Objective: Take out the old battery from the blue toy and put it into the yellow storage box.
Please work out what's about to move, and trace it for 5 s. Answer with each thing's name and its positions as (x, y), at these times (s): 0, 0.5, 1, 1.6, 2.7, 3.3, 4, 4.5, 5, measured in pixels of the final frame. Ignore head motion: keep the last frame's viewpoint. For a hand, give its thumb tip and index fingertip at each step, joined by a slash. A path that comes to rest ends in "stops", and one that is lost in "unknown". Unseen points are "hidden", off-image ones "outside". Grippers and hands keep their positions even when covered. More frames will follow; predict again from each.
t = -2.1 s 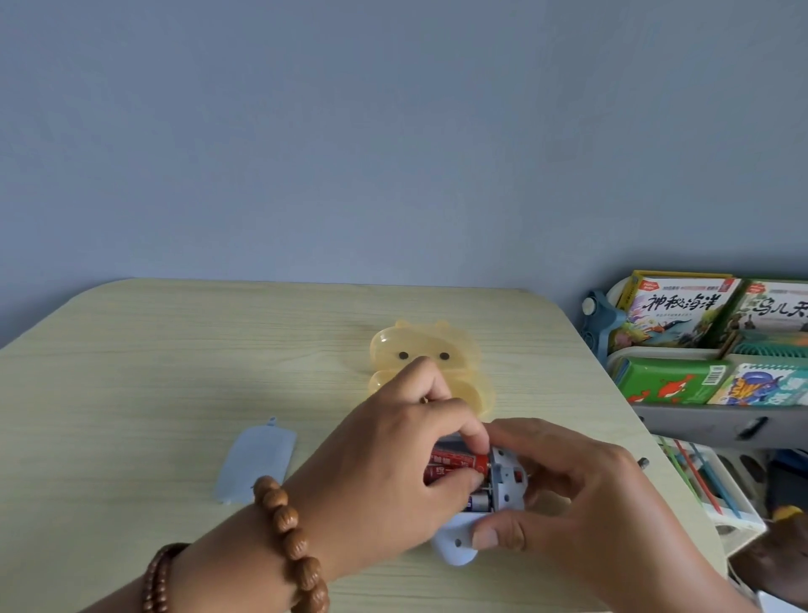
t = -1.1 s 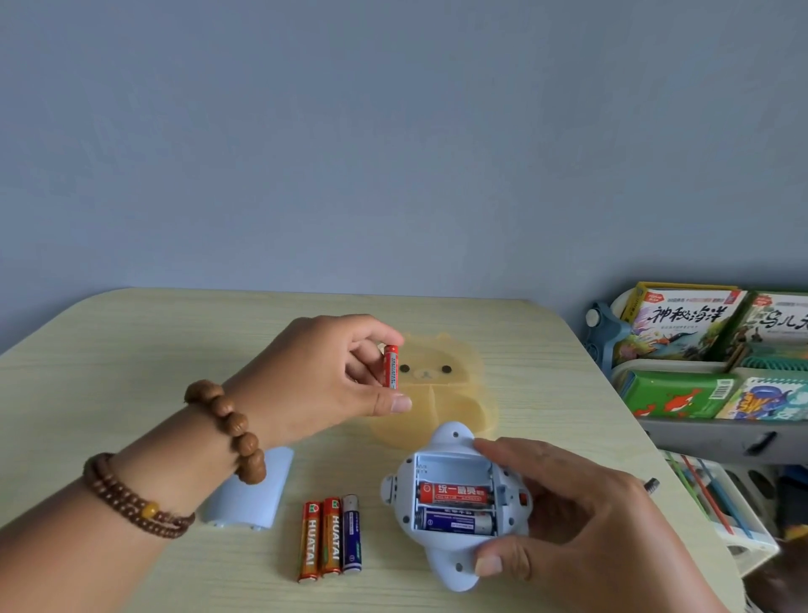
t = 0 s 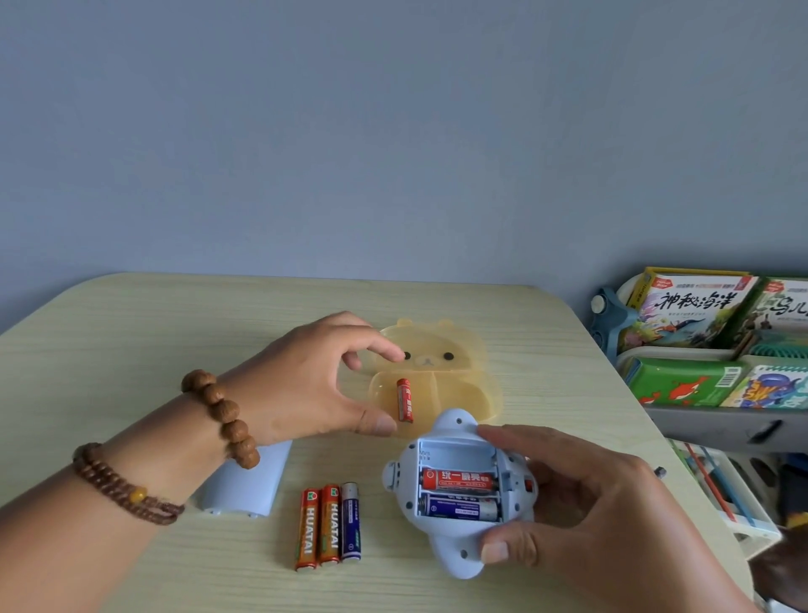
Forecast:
red battery: (458, 480) (457, 488) (464, 485) (474, 498) (462, 499) (483, 411) (414, 366) (418, 399) (418, 399)
dark blue battery: (460, 508) (459, 510) hidden hidden (479, 511) (464, 517) (454, 518) (453, 517) (459, 523)
left hand: (403, 434)/(412, 357) (450, 565)/(461, 427) (447, 571)/(444, 435) (454, 581)/(448, 445) (444, 570)/(441, 448) (440, 576)/(440, 454) (427, 572)/(432, 451) (429, 573)/(434, 450) (465, 589)/(452, 447)
right hand: (480, 590)/(472, 435) (470, 572)/(470, 424) (427, 471)/(472, 428) (442, 496)/(484, 443) (452, 509)/(470, 451) (485, 415)/(468, 387) (411, 412)/(404, 347) (421, 413)/(409, 355) (489, 612)/(463, 447)

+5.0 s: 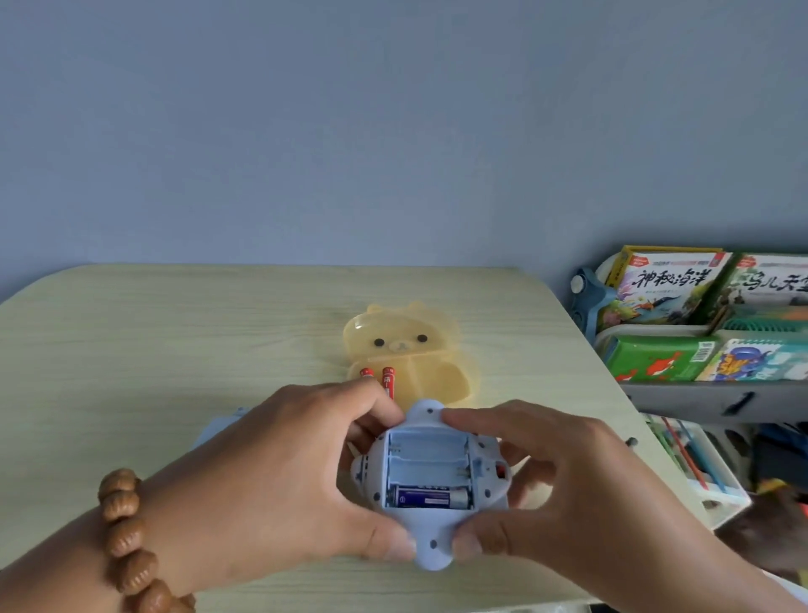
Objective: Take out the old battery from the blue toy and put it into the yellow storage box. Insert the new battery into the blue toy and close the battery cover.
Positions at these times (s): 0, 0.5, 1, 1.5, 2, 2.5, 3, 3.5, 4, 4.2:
light blue toy: (431, 480) (462, 462) (469, 454) (466, 469) (446, 479) (431, 471) (427, 465) (427, 465) (424, 469) (420, 472)
dark blue battery: (429, 498) (436, 498) (444, 499) (451, 499) (433, 421) (372, 376) (388, 355) (393, 376) stops
left hand: (432, 561)/(422, 425) (491, 471)/(439, 406) (499, 449)/(446, 407) (496, 477)/(457, 459) (466, 429)/(427, 435) (392, 345)/(393, 332) (413, 385)/(404, 328) (412, 398)/(416, 339) (314, 536)/(337, 408) outside/(318, 453)
right hand: (458, 583)/(433, 425) (462, 555)/(436, 428) (461, 548)/(433, 426) (462, 545)/(432, 428) (446, 570)/(431, 420) (448, 564)/(429, 425) (439, 554)/(426, 413) (440, 562)/(423, 420) (439, 579)/(422, 428) (438, 577)/(429, 420)

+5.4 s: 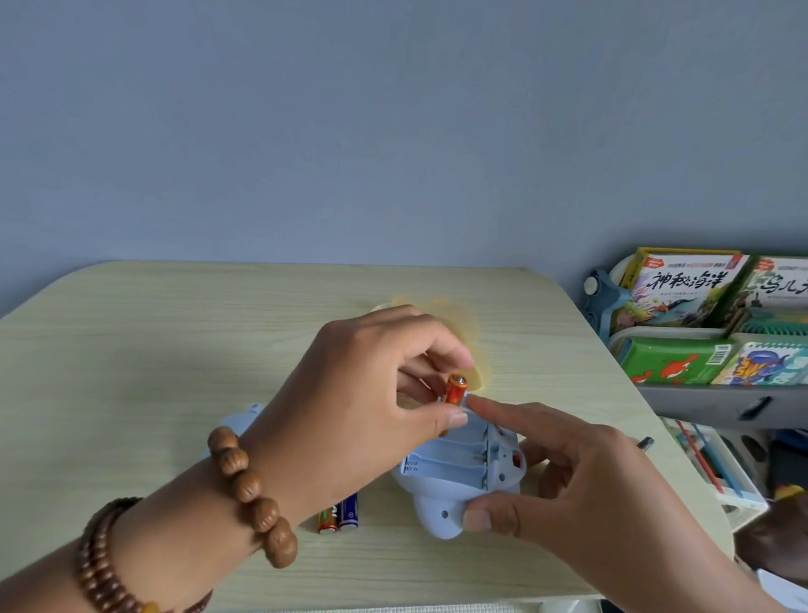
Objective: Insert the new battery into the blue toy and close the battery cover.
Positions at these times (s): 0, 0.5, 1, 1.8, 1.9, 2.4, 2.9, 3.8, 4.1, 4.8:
light blue toy: (457, 464) (459, 467) (458, 461) (445, 455) (446, 455) (442, 462) (443, 461) (447, 465) (444, 467) (432, 464)
orange Huatai battery: (453, 398) (447, 422) (447, 423) (431, 429) (433, 428) (434, 435) (435, 435) (448, 432) (443, 433) (428, 435)
orange Huatai battery: (328, 519) (328, 519) (328, 519) (328, 519) (328, 519) (328, 519) (347, 413) (444, 452) (442, 456) (429, 457)
left hand: (459, 419)/(471, 371) (457, 438)/(489, 409) (455, 435)/(464, 426) (468, 520)/(456, 394) (473, 518)/(459, 391) (357, 566)/(399, 395) (400, 442)/(375, 413) (440, 468)/(437, 441) (458, 443)/(430, 414) (390, 532)/(365, 397)
right hand: (461, 553)/(451, 414) (453, 545)/(445, 413) (455, 530)/(451, 405) (472, 514)/(455, 434) (471, 510)/(455, 434) (470, 547)/(450, 426) (469, 538)/(451, 425) (466, 543)/(448, 430) (466, 547)/(446, 430) (461, 551)/(446, 429)

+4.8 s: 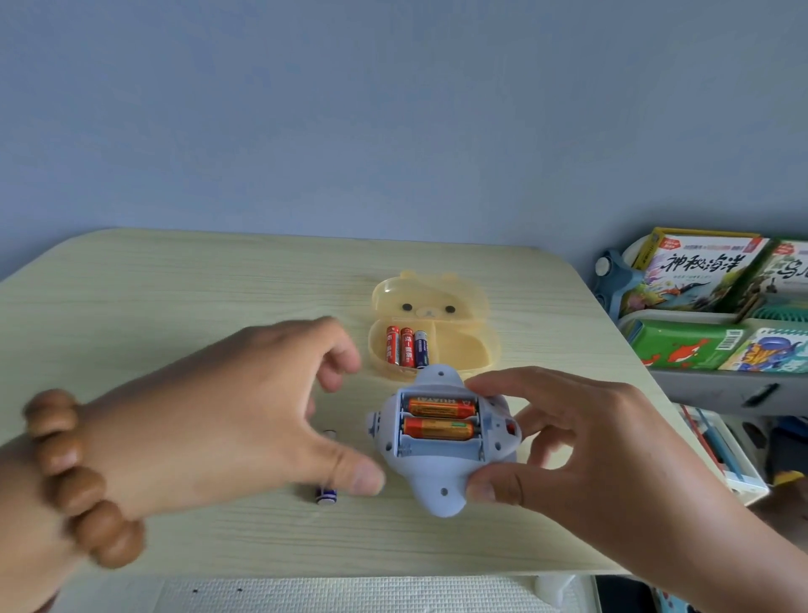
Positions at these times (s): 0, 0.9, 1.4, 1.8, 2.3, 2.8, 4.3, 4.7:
light blue toy: (442, 437) (450, 438) (465, 455) (471, 456) (474, 452) (470, 440) (448, 450) (450, 455)
light blue battery cover: (235, 406) (235, 406) (235, 406) (235, 406) (235, 406) (235, 406) (240, 410) (293, 362)
orange Huatai battery: (441, 407) (447, 407) hidden hidden hidden (473, 408) (443, 417) (446, 422)
orange Huatai battery: (439, 430) (444, 429) hidden hidden hidden hidden (445, 442) (448, 447)
dark blue battery: (327, 480) (409, 371) (446, 415) (474, 449) (455, 453) (462, 451) (447, 466) (451, 472)
left hand: (399, 503)/(374, 369) (406, 408)/(438, 350) (477, 440)/(493, 427) (484, 450)/(494, 444) (498, 475)/(499, 465) (484, 471)/(471, 443) (305, 410)/(234, 375) (336, 388)/(328, 341)
right hand: (470, 524)/(456, 403) (473, 518)/(462, 398) (473, 523)/(458, 410) (477, 522)/(460, 405) (481, 514)/(461, 402) (480, 509)/(465, 400) (466, 534)/(463, 387) (465, 536)/(466, 390)

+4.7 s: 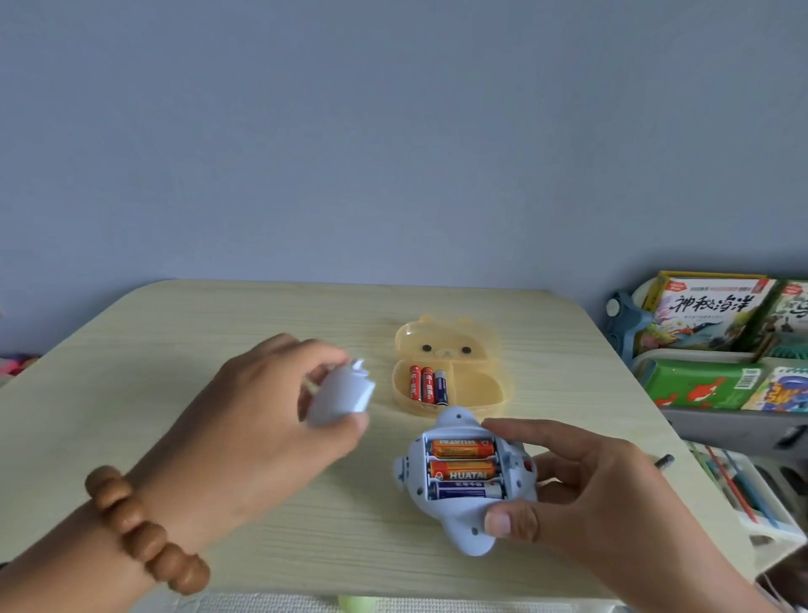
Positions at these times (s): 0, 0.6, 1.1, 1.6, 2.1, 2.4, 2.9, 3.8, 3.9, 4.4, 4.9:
light blue battery cover: (338, 394) (461, 453) (461, 460) (454, 467) (450, 467) (447, 467) (445, 472) (452, 471) (455, 474) (456, 477) (451, 483)
small black screwdriver: (663, 463) (663, 463) (663, 463) (663, 463) (663, 463) (663, 463) (663, 463) (602, 441) (594, 413) (543, 412) (539, 421)
left hand: (368, 418)/(360, 379) (468, 491)/(501, 402) (469, 509)/(492, 414) (467, 508)/(489, 422) (478, 530)/(479, 446) (472, 519)/(471, 446) (476, 525)/(477, 450) (486, 524)/(483, 446) (489, 527)/(485, 450) (498, 530)/(488, 457) (497, 527)/(489, 456)
right hand: (478, 547)/(478, 422) (480, 547)/(479, 421) (484, 540)/(477, 430) (506, 460)/(480, 423) (506, 451)/(479, 432) (488, 443)/(468, 424) (657, 505)/(624, 462) (599, 451)/(571, 415) (586, 409)/(561, 417) (519, 423)/(523, 423) (527, 433)/(526, 435)

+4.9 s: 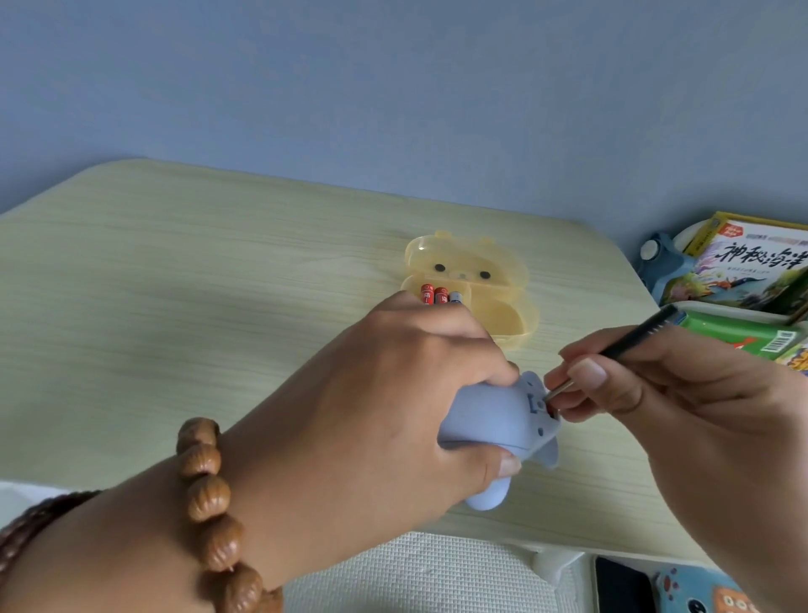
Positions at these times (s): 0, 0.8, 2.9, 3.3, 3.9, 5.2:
light blue toy: (495, 427) (493, 425) (484, 419) (484, 419) (482, 418) (478, 412)
light blue battery cover: (486, 416) (484, 414) (474, 406) (474, 406) (472, 404) (466, 398)
small black screwdriver: (616, 350) (592, 348) hidden (581, 352) (573, 337) (601, 382)
left hand: (529, 472)/(522, 390) (527, 467)/(521, 387) (515, 472)/(515, 374) (513, 473)/(516, 373) (515, 472)/(512, 372) (508, 466)/(507, 369)
right hand: (582, 366)/(581, 369) (616, 319)/(581, 268) unknown

